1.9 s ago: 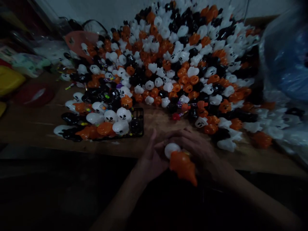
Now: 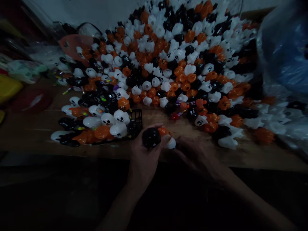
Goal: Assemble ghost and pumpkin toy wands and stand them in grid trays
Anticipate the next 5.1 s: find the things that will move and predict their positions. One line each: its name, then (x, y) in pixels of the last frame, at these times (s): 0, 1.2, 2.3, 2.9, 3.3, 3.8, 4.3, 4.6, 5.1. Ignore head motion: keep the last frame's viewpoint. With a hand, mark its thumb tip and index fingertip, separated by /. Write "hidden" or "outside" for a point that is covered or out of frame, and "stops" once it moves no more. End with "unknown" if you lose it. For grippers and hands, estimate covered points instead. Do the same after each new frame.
orange pumpkin wand with white collar: (166, 136) (138, 107) (131, 115) stops
black-headed toy wand: (151, 138) (129, 156) (125, 170) (147, 150) (153, 114) (147, 108) (149, 107) (155, 109) (153, 111)
left hand: (166, 136)/(161, 127) (132, 140)/(134, 130) (135, 162)/(136, 155) (158, 148)/(158, 139) unknown
right hand: (176, 150)/(172, 148) (140, 122)/(140, 123) (142, 126)/(135, 121) (158, 166)/(152, 164) (158, 129)/(159, 131) (152, 119)/(148, 117) (147, 122)/(147, 125) (152, 124)/(151, 128) (154, 124)/(151, 122)

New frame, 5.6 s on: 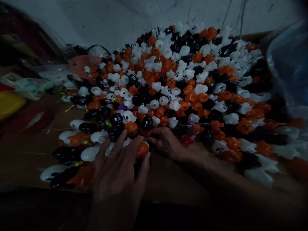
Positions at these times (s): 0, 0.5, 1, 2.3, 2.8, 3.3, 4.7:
black-headed toy wand: (147, 124) (145, 131) (145, 130) (181, 131) (189, 140) stops
wand stick with orange collar: (196, 130) (196, 130) (196, 130) hidden (202, 114) (190, 145) (203, 167)
left hand: (146, 157)/(145, 139) (144, 144)/(142, 119) (147, 116)/(150, 116) (179, 137)/(180, 126) (180, 141)/(179, 129) (190, 152)/(188, 140) (175, 125)/(174, 118)
right hand: (147, 139)/(142, 140) (149, 139)/(148, 143) (148, 141)/(146, 144) (190, 128)/(188, 127) (204, 107)/(201, 109) (209, 147)/(199, 137) (212, 175)/(202, 154)

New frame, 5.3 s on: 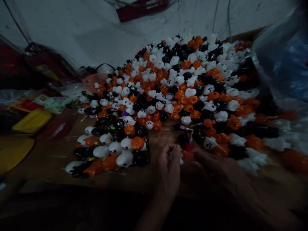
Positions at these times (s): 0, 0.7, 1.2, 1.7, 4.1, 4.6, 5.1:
orange pumpkin wand with white collar: (138, 143) (138, 143) (138, 143) (138, 143) (138, 143) (124, 177) (98, 214)
white ghost head: (180, 158) (184, 166) (173, 151) (164, 138) (142, 130) (136, 147) (133, 179)
wand stick with orange collar: (188, 156) (192, 167) (181, 156) (171, 145) hidden hidden hidden
black grid tray of toy wands: (113, 151) (113, 151) (113, 151) (113, 151) (113, 151) (117, 161) (108, 173)
left hand: (177, 147)/(182, 155) (181, 145)/(187, 161) (190, 155)/(196, 161) unknown
right hand: (198, 164)/(196, 163) (205, 171)/(196, 166) (207, 182)/(191, 177) (176, 151)/(174, 157) (145, 143)/(139, 142) unknown

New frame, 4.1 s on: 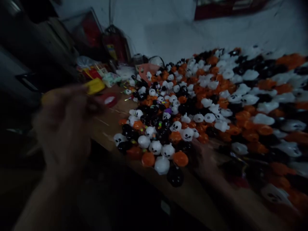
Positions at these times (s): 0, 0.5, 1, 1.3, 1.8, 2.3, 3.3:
orange pumpkin wand with white collar: (180, 158) (173, 175) (147, 199) (148, 195) stops
white ghost head: (189, 134) (190, 151) (182, 184) stops
black grid tray of toy wands: (155, 146) (156, 152) (151, 161) (150, 158) stops

